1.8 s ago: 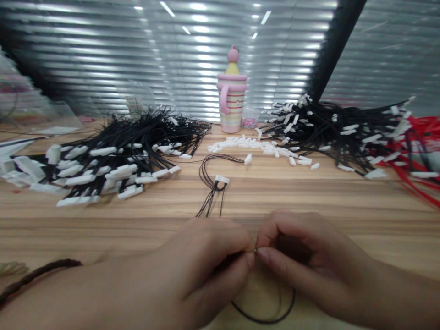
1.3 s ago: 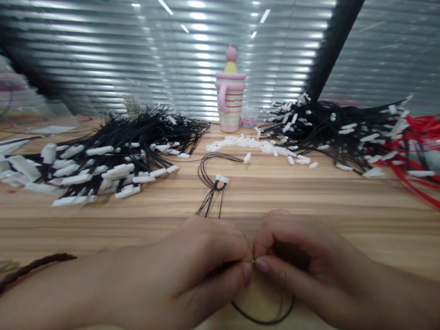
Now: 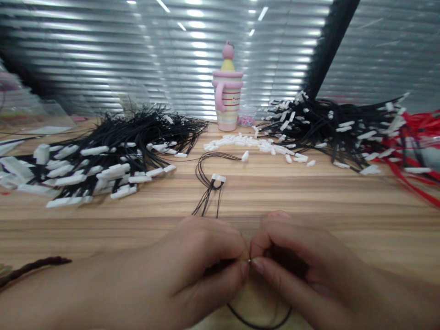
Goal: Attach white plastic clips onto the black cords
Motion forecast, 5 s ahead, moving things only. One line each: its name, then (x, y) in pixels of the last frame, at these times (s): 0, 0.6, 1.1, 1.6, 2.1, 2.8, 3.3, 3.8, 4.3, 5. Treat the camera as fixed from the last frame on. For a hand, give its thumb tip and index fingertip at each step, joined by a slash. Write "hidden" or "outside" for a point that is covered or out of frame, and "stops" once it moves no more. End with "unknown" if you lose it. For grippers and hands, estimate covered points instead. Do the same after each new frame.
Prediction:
black cord harness with white clips: (215, 184) (215, 185) (215, 184) (215, 184) (215, 184) (216, 184) (216, 184) (198, 190) (211, 166) (214, 179)
left hand: (251, 275)/(253, 292) (249, 274)/(250, 291) (251, 270)/(249, 289) (250, 272)/(248, 292) (254, 274)/(254, 291) (249, 270)/(246, 292) (253, 272)/(254, 286) (227, 163)/(230, 160) (249, 150)/(243, 155) (252, 156)/(251, 159)
right hand: (266, 267)/(260, 278) (266, 268)/(260, 279) (264, 265)/(260, 279) (265, 264)/(261, 277) (264, 263)/(262, 276) (264, 264)/(261, 277) (259, 262)/(258, 271) (267, 172)/(262, 175) (263, 153)/(266, 156) (261, 158)/(261, 165)

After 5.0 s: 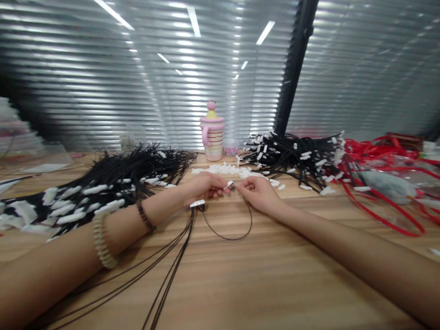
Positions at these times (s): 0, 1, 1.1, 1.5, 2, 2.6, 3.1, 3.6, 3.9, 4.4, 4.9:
black cord harness with white clips: (199, 207) (199, 207) (200, 207) (201, 208) (202, 209) (204, 208) (204, 208) (201, 204) (201, 205) (198, 207) (199, 191)
left hand: (231, 186)/(231, 188) (233, 189)/(233, 193) (233, 191)/(233, 195) (235, 194)/(235, 198) (235, 190)/(235, 196) (235, 188)/(233, 190) (235, 187)/(234, 190) (231, 182)/(230, 184) (235, 188)/(232, 193) (215, 201)/(215, 191) (197, 199)/(187, 195)
right hand: (239, 187)/(240, 192) (237, 188)/(238, 197) (237, 189)/(237, 196) (237, 190)/(237, 195) (237, 188)/(237, 193) (237, 187)/(237, 191) (238, 188)/(238, 192) (235, 190)/(238, 189) (232, 189)/(230, 187) (236, 188)/(237, 185) (236, 187)/(233, 182)

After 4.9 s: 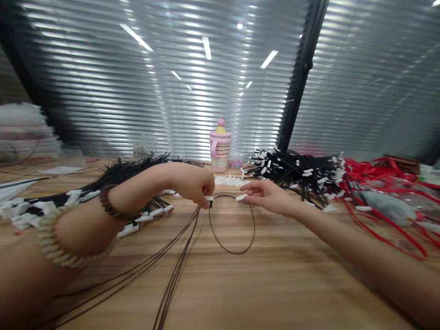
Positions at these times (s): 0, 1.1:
black cord harness with white clips: (209, 201) (224, 215)
left hand: (208, 208)/(200, 203) (239, 209)/(220, 220)
right hand: (244, 199)/(240, 193) (242, 209)/(242, 216)

